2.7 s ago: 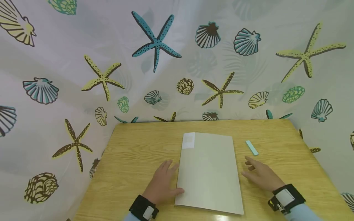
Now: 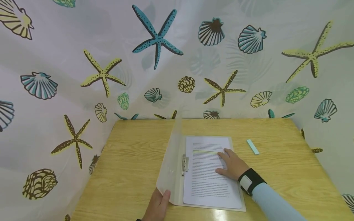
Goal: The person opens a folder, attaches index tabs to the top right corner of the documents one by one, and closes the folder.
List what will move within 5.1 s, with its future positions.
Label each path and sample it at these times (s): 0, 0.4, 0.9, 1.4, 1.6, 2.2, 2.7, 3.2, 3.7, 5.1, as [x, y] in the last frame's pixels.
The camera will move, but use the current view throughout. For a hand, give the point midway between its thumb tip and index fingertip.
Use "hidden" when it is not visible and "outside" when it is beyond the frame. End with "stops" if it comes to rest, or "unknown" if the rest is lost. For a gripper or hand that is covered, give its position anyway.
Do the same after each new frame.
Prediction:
beige document folder: [196, 170] [189, 169] stops
left hand: [171, 179] [154, 176] [139, 174] [127, 173] [142, 171] [191, 183] [198, 178] [197, 177] [197, 178] [191, 173]

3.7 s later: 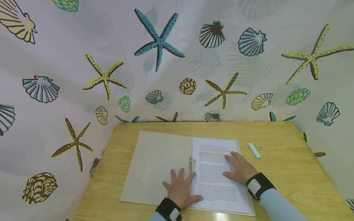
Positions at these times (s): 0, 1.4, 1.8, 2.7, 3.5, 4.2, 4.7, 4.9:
light blue index tab pad: [254, 150] [254, 150] [255, 150] [251, 150] [211, 166] [204, 172] stops
left hand: [199, 181] [193, 176] [195, 176] [203, 179] [199, 164] stops
right hand: [222, 162] [238, 153] [253, 149] [250, 153] [215, 167] [205, 169] [210, 167] [209, 167]

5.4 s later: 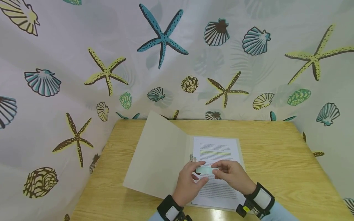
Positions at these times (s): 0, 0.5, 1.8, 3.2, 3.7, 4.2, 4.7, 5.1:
light blue index tab pad: [206, 170] [207, 170] [212, 168] [229, 159] [250, 154] [252, 156] stops
single light blue index tab: hidden hidden [196, 172] [191, 168] stops
left hand: [206, 167] [207, 167] [202, 168] [193, 165] stops
right hand: [210, 166] [211, 167] [212, 166] [229, 157] [250, 155] [252, 157] stops

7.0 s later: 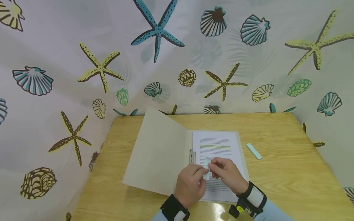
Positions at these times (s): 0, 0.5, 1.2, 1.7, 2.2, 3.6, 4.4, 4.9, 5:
single light blue index tab: [207, 169] [211, 180] [209, 167] [225, 149] [232, 139] hidden hidden hidden hidden
left hand: [204, 170] [208, 165] [206, 164] [207, 166] [217, 174] [221, 152] stops
right hand: [208, 163] [208, 171] [209, 164] [220, 148] [226, 137] stops

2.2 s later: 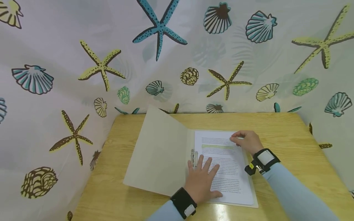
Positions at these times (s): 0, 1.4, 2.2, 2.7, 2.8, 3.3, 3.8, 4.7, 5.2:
left hand: [219, 175] [224, 152] stops

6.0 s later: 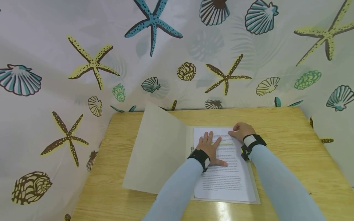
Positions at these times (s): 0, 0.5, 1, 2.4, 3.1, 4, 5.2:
single light blue index tab: hidden hidden hidden hidden hidden [231, 130] [238, 133]
right hand: [230, 131] [231, 131] [231, 131] [231, 130] [232, 129] [234, 130] [233, 150]

